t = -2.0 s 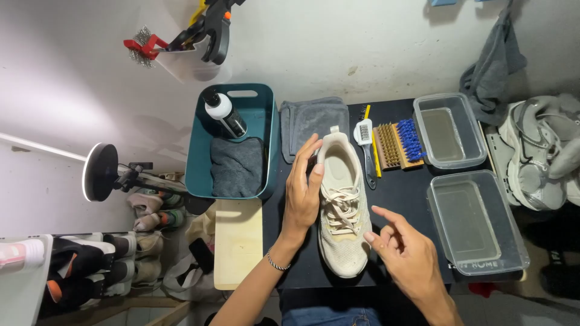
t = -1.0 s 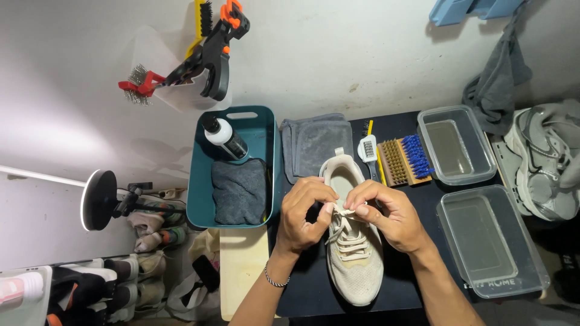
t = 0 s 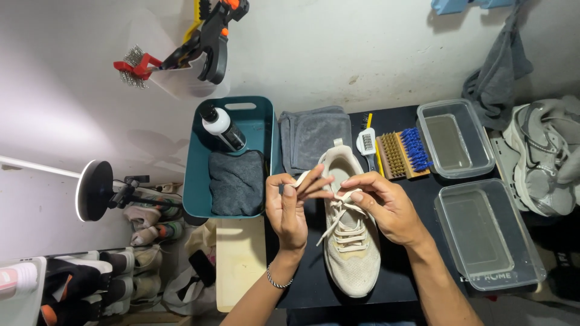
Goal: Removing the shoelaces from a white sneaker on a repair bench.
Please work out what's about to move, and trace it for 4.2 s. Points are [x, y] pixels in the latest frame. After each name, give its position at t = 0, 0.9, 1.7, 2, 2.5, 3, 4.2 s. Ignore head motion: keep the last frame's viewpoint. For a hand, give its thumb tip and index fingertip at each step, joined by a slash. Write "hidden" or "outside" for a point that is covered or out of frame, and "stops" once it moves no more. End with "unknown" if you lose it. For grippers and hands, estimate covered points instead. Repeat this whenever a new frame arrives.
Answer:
white shoelace: [344, 217] [348, 211] [347, 208] [345, 210] [354, 208] [347, 208] [351, 218]
left hand: [286, 186]/[292, 185] [337, 201]/[336, 196] [341, 204]/[322, 182] [339, 199]/[321, 179] [336, 201]/[319, 168] [332, 193]/[314, 183] [346, 233]/[326, 207]
right hand: [351, 194]/[343, 185] [359, 186]/[362, 165] [355, 185]/[355, 186] [349, 194]/[358, 172] [412, 177]/[419, 160] [351, 201]/[355, 195] [419, 185]/[414, 178]

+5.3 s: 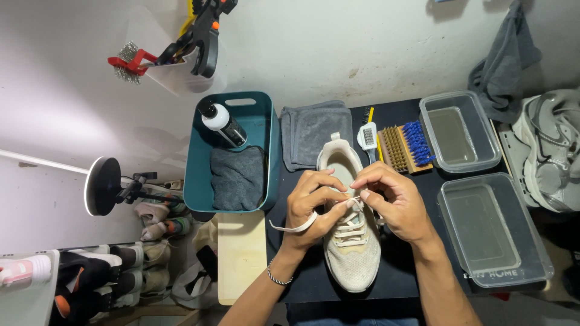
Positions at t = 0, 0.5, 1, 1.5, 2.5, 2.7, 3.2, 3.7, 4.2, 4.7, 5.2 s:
left hand: [352, 200]/[348, 199] [345, 195]/[339, 188] [331, 191]/[336, 189] [337, 193]/[339, 192] [352, 201]/[354, 196] [349, 197]/[350, 199] [355, 195]/[356, 193] [343, 189]/[342, 188] [345, 190]/[344, 187] [321, 183]/[323, 186] [368, 203]/[364, 201]
right hand: [359, 191]/[354, 187] [357, 208]/[363, 199] [365, 201]/[371, 205] [358, 198]/[358, 188] [358, 199]/[361, 186] [375, 188]/[373, 173] [368, 192]/[370, 181] [363, 207]/[356, 183] [425, 184]/[403, 206] [378, 190]/[362, 191] [371, 195]/[363, 189]

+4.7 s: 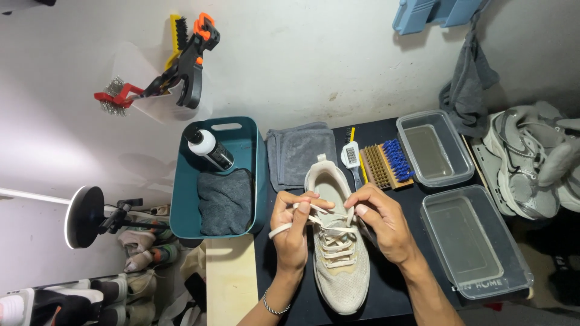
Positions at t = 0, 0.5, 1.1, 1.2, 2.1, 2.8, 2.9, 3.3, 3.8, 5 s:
white shoelace: [333, 232] [335, 232] [336, 235] [337, 231] [324, 229] [318, 229] [324, 220] [333, 222] [320, 235] [332, 228]
left hand: [304, 202]/[306, 205] [350, 219]/[347, 217] [354, 226]/[341, 206] [365, 233]/[344, 215] [301, 221]/[299, 185] [279, 212]/[275, 173] [283, 216]/[272, 175] [317, 205]/[307, 178] [300, 201]/[311, 198] [306, 190]/[315, 196]
right hand: [360, 206]/[345, 208] [354, 211]/[347, 206] [352, 212]/[345, 208] [353, 212]/[348, 210] [357, 213]/[343, 214] [315, 228]/[317, 220] [324, 223]/[328, 213] [369, 189]/[369, 180] [318, 217]/[324, 217] [353, 190]/[356, 200]

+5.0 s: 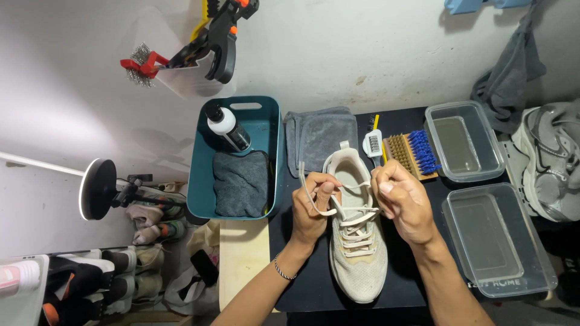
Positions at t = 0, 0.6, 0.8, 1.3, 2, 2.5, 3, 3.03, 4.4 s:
white shoelace: [356, 220] [352, 220] [352, 216] [359, 218] [365, 223] [363, 224] [345, 230] stops
left hand: [331, 179]/[339, 186] [323, 180]/[336, 196] [324, 179]/[338, 196] [331, 182]/[337, 201] [361, 219]/[351, 217] [341, 205]/[338, 201] [293, 210]/[299, 201] [289, 212]/[298, 202] [330, 217]/[336, 195]
right hand: [382, 183]/[384, 193] [348, 207]/[352, 209] [376, 178]/[374, 192] [424, 163]/[416, 175] [391, 186]/[386, 190] [381, 213]/[384, 206] [371, 225]/[374, 212] [371, 225]/[372, 213] [359, 224]/[358, 232]

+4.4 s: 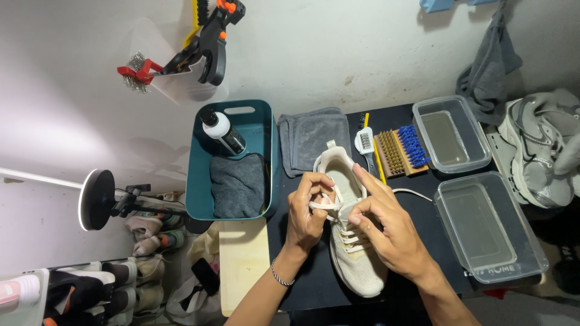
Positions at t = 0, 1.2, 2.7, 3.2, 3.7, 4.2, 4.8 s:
white shoelace: [341, 221] [339, 219] [349, 228] [361, 223] [359, 227] [367, 231] [364, 234]
left hand: [323, 208]/[330, 189] [321, 194]/[337, 206] [328, 191]/[328, 209] [339, 189]/[329, 208] [347, 204]/[331, 209] [345, 196]/[328, 208] [355, 209]/[352, 208]
right hand: [353, 216]/[353, 224] [337, 224]/[342, 221] [346, 224]/[356, 221] [408, 211]/[415, 188] [387, 204]/[387, 182] [406, 204]/[400, 187] [375, 214]/[381, 203]

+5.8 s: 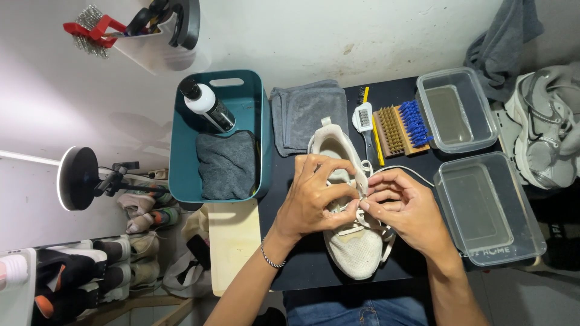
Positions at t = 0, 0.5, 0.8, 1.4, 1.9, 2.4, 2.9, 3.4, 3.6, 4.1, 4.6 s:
left hand: [359, 198]/[352, 199] [363, 205]/[346, 196] [359, 196]/[352, 196] [357, 206]/[350, 193] [355, 195]/[354, 191] [354, 197]/[348, 201] [348, 184]/[346, 179] [337, 181]/[337, 180] [334, 175]/[327, 176] [334, 171]/[323, 173] [334, 172]/[323, 172]
right hand: [365, 203]/[369, 182] [360, 206]/[367, 176] [357, 212]/[365, 176] [358, 210]/[364, 183] [375, 203]/[389, 204] [380, 189]/[387, 186] [351, 204]/[367, 189] [368, 198]/[377, 190] [368, 198]/[367, 191] [369, 202]/[364, 205] [369, 203]/[363, 206]

